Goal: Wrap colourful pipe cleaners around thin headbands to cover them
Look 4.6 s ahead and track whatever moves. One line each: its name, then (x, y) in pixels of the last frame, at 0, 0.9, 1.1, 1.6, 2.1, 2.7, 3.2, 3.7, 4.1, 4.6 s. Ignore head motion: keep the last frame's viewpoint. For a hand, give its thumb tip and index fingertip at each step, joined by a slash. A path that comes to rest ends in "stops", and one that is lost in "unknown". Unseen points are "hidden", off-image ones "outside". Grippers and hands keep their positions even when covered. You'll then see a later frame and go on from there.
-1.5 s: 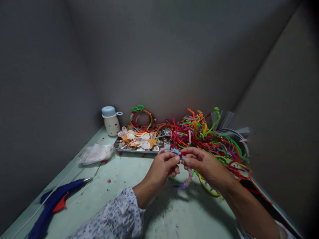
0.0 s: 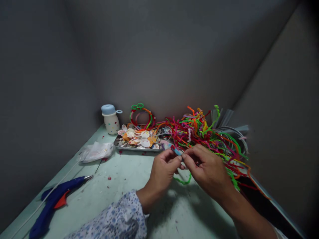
headband wrapped in pastel pipe cleaners: (177, 153) (176, 153) (176, 153) (177, 155) (176, 156) (180, 146) (180, 149) stops
left hand: (183, 156)/(181, 160) (181, 156)/(179, 161) (180, 157)/(178, 162) (184, 161)/(180, 164) (180, 165)/(179, 166) (171, 144)/(171, 146) (176, 148)/(175, 148) stops
right hand: (186, 156)/(185, 160) (187, 153)/(184, 159) (189, 156)/(183, 151) (187, 159)/(185, 162) (185, 159)/(185, 164) (191, 147)/(187, 149) (189, 151)/(184, 150) (189, 150)/(184, 149) (185, 155)/(182, 152) (183, 154)/(182, 149)

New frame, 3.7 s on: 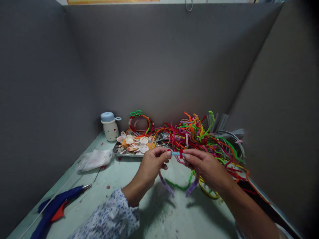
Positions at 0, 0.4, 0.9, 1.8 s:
right hand: (185, 155)/(180, 154) (181, 160)/(178, 157) stops

